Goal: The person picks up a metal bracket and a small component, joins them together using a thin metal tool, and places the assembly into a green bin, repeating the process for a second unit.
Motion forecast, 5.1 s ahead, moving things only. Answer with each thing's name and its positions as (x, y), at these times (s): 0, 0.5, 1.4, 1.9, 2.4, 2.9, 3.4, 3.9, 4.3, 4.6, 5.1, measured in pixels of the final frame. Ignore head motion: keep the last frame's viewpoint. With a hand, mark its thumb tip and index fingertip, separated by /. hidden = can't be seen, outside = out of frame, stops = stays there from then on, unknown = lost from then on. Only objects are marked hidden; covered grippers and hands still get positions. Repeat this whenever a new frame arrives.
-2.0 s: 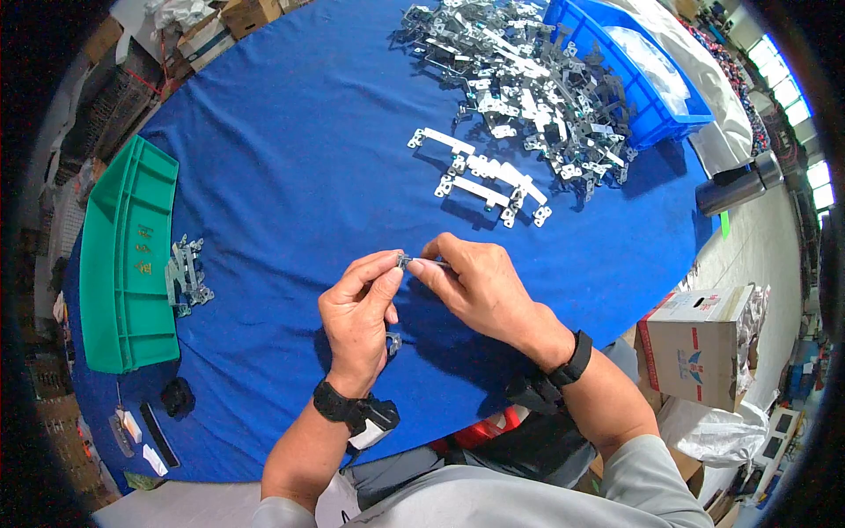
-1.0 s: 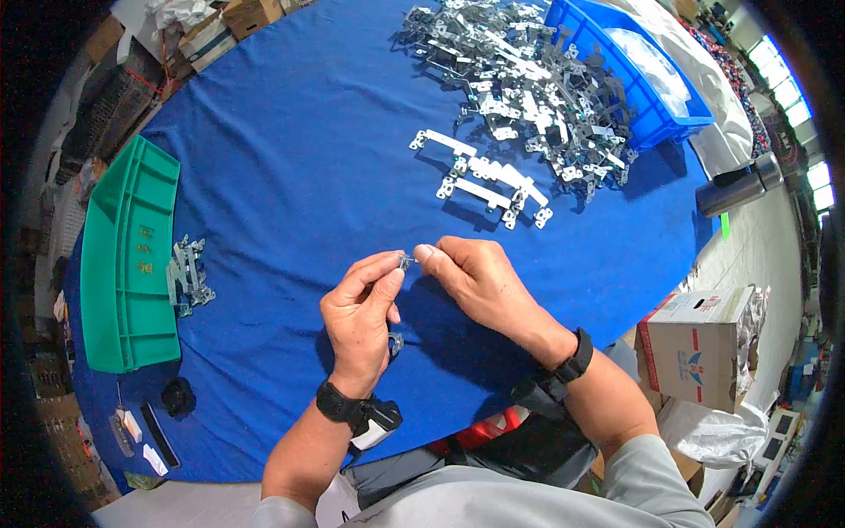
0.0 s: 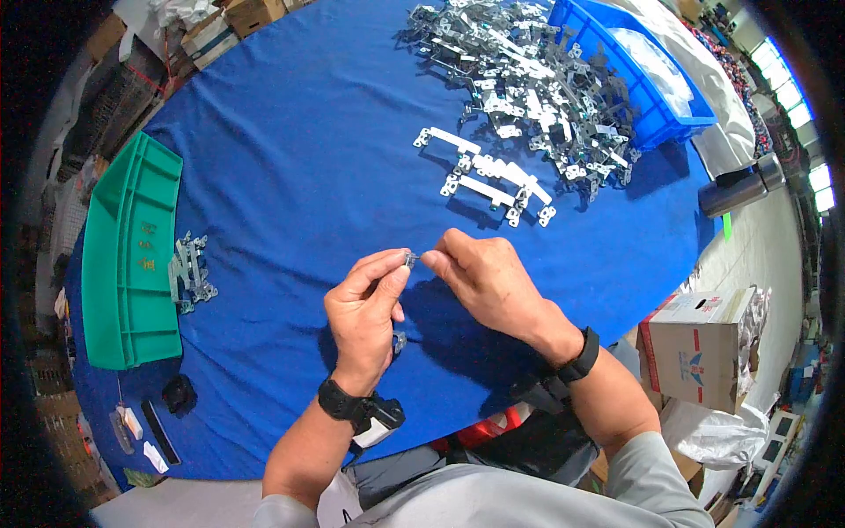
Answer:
thin metal tool: (420, 257) (434, 259) (419, 254) (439, 259) (418, 254) (440, 258) (440, 255) (438, 259) stops

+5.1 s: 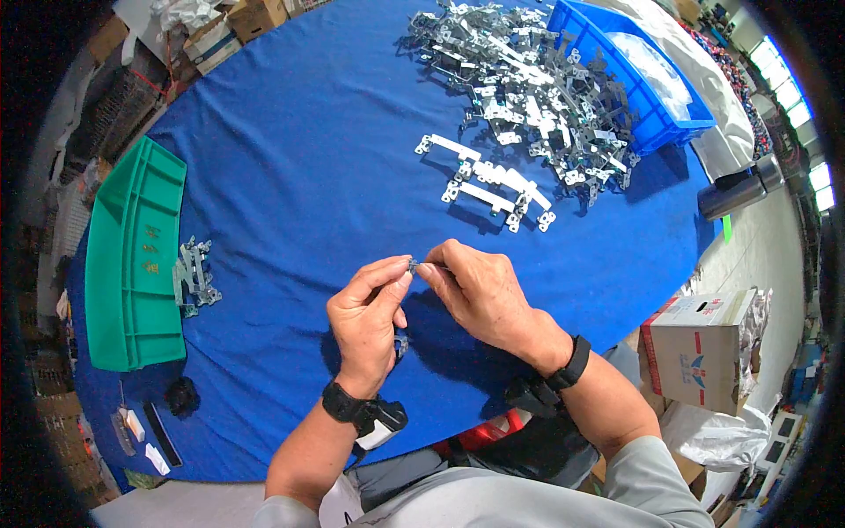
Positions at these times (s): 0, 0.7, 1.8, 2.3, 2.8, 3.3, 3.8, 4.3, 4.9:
silver metal bracket: (412, 267) (413, 267) (412, 266) (412, 267) (413, 267) (414, 267) (415, 267) (391, 280) (379, 293)

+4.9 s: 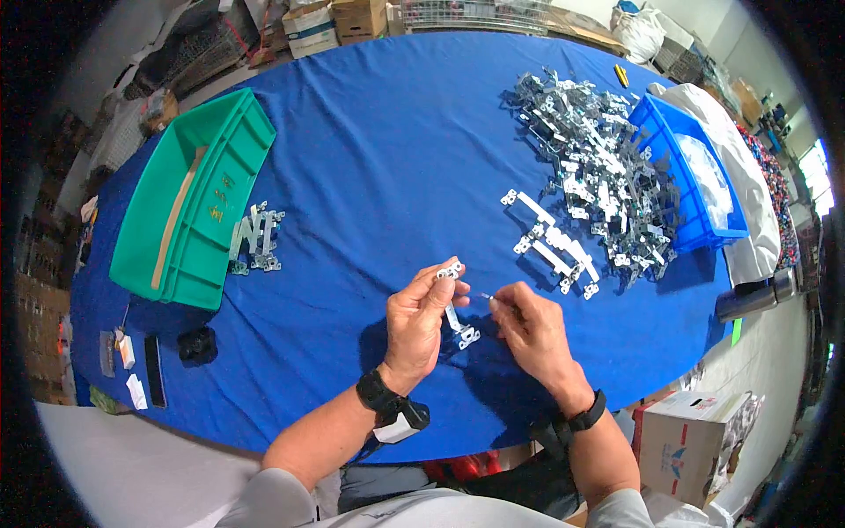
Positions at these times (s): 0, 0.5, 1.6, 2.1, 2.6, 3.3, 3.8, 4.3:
silver metal bracket: (452, 312) (478, 292) (479, 294) stops
thin metal tool: (488, 297) (503, 300) stops
left hand: (445, 281)/(455, 260) (476, 303)/(475, 285) (476, 306)/(475, 288) (477, 306)/(478, 292) stops

